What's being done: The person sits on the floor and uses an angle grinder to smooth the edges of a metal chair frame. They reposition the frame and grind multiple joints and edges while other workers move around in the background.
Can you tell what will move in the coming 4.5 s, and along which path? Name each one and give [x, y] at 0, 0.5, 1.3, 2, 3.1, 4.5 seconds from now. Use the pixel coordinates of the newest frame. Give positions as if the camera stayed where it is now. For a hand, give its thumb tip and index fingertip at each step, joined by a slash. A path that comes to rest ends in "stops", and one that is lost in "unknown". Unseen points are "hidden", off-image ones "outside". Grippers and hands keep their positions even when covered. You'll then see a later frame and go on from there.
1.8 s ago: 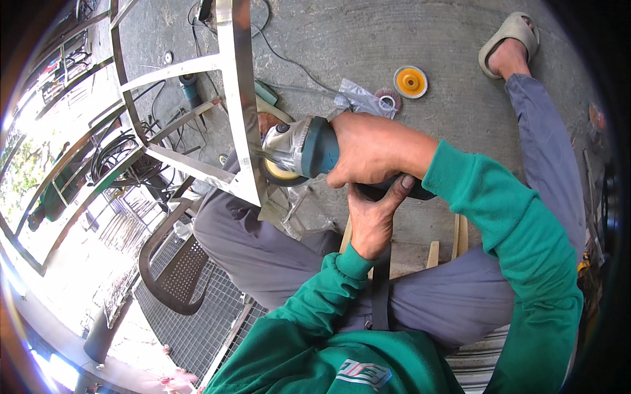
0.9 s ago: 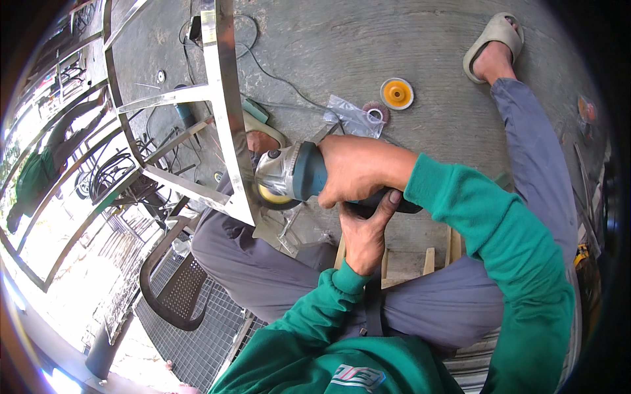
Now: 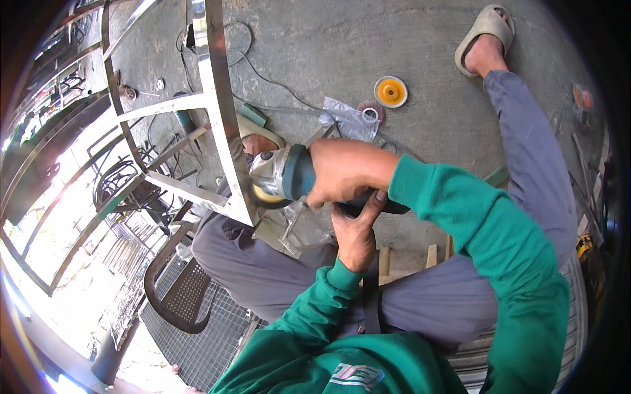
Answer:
teal angle grinder: [301, 173] [295, 169] [288, 165] [290, 167] [327, 185] [492, 194]
grinder power cord with plug: hidden hidden hidden hidden [405, 255] [375, 246]
left hand: [379, 191]/[363, 174] [363, 174]/[354, 164] [358, 167]/[345, 153] [362, 174]/[357, 159] [381, 228]/[364, 202] [194, 173]/[210, 162]
right hand: [323, 202]/[337, 181] [314, 196]/[326, 175] [309, 195]/[315, 172] [309, 198]/[315, 176] [327, 213]/[348, 194] [526, 177]/[496, 146]

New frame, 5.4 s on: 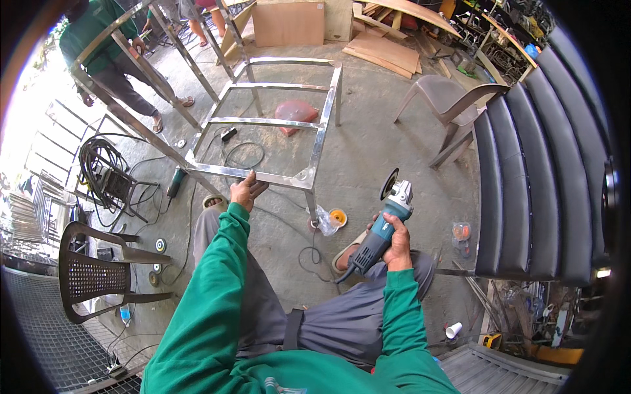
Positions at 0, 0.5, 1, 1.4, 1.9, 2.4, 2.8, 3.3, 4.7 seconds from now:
teal angle grinder: [385, 230] [389, 227] [387, 233] [395, 227] [387, 229] [377, 235] [376, 238] [378, 245] [409, 254]
grinder power cord with plug: [314, 268] [314, 258] [316, 262] [319, 267] [323, 272] [327, 262] [339, 265] [332, 276] [342, 277]
left hand: [252, 172]/[255, 174] [249, 166]/[253, 169] [262, 161]/[266, 161] [310, 162]/[313, 161] [356, 236]/[352, 235] [365, 267]/[354, 255] [354, 281]/[348, 256] [349, 277]/[341, 255] [344, 290]/[342, 274]
right hand: [386, 214]/[382, 213] [392, 214]/[388, 213] [391, 217]/[388, 213] [396, 214]/[393, 211] [397, 208]/[391, 207] [385, 216]/[378, 213] [382, 221]/[377, 215] [384, 226]/[378, 219] [426, 238]/[417, 230]

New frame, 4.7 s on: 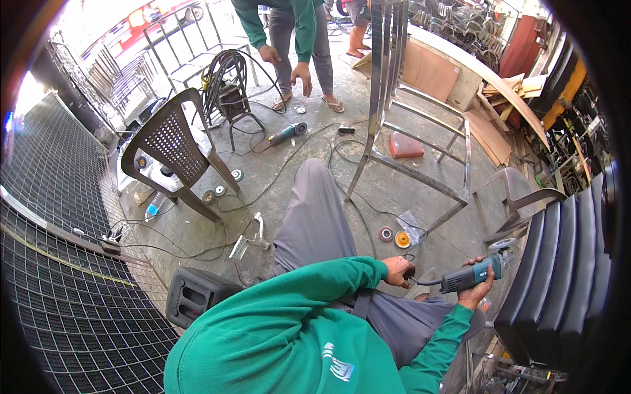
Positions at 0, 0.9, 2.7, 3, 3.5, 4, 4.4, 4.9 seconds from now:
teal angle grinder: [473, 275] [471, 275] [479, 271] [483, 275] [481, 275] [482, 278] [488, 280] [491, 282]
grinder power cord with plug: [411, 277] [409, 278] [414, 270] [418, 263] [424, 245] [422, 288] [392, 248] [380, 198]
left hand: [407, 288]/[409, 276] [404, 288]/[406, 276] [399, 278]/[401, 272] [403, 261]/[401, 259] [418, 250]/[411, 245] [406, 284]/[411, 274] [368, 240]/[369, 233] [362, 190]/[363, 183]
right hand: [491, 265]/[485, 259] [489, 265]/[483, 260] [491, 265]/[486, 256] [496, 274]/[494, 262] [495, 272]/[491, 262] [497, 274]/[493, 264] [502, 282]/[500, 269] [504, 285]/[503, 273]

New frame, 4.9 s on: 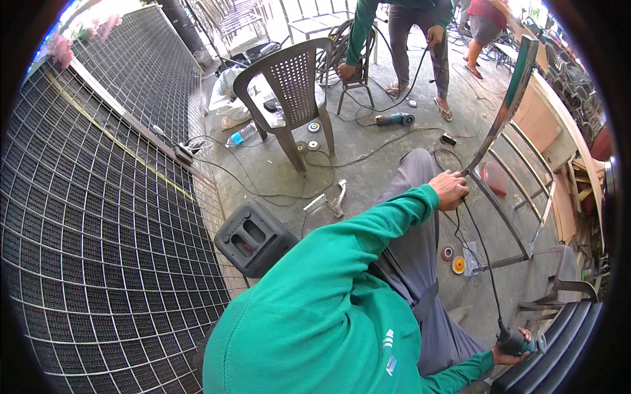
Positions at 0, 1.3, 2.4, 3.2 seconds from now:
teal angle grinder: [517, 344] [509, 321] [505, 374] hidden
grinder power cord with plug: [471, 217] [521, 370] [503, 296] [509, 323]
left hand: [459, 202]/[463, 196] outside [492, 288]/[517, 285] [485, 319]/[490, 311]
right hand: [525, 352]/[529, 341] [521, 329]/[522, 308] [511, 391]/[526, 368] unknown

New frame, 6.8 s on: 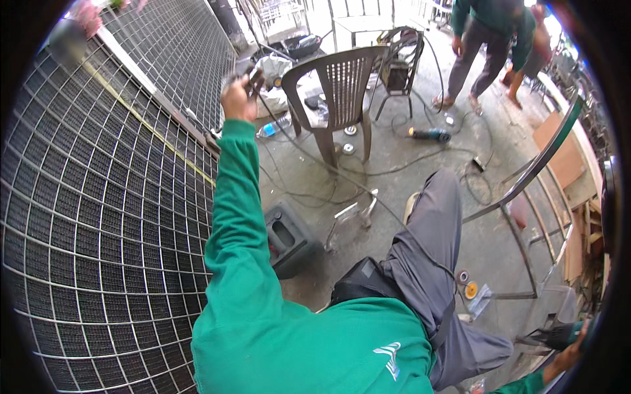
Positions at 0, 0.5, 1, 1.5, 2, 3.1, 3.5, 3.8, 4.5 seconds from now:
teal angle grinder: hidden hidden [584, 261] hidden hidden hidden hidden hidden [516, 293]
grinder power cord with plug: [355, 184] [384, 188] [447, 106] [356, 209] [389, 250] stops
black power adapter: hidden hidden hidden [225, 138] [225, 138] [228, 143] [228, 143] [247, 153] [229, 158]
left hand: [242, 76]/[244, 71] [245, 132]/[251, 133] [183, 108]/[188, 99] [251, 156]/[254, 160] [307, 189]/[303, 195] [224, 145]/[228, 145] [221, 145]/[226, 144] [242, 149]/[249, 155] [225, 163]/[233, 166]

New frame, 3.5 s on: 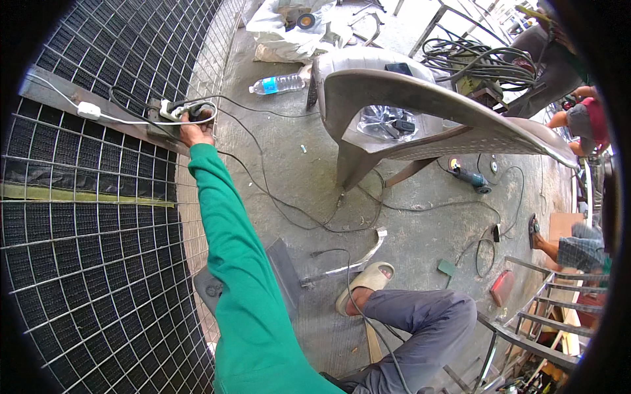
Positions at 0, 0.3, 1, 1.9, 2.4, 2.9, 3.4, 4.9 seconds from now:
grinder power cord with plug: [369, 323] [369, 323] [369, 323] [369, 323] [374, 323] [402, 371] [414, 387] [366, 264]
black power adapter: [195, 111] [223, 133] [163, 269] hidden hidden hidden hidden hidden
left hand: [185, 111]/[195, 109] [218, 121]/[227, 130] [157, 256]/[176, 246] [224, 289]/[235, 299] [341, 263]/[330, 267] [401, 306]/[404, 300] outside [231, 155]/[236, 159]

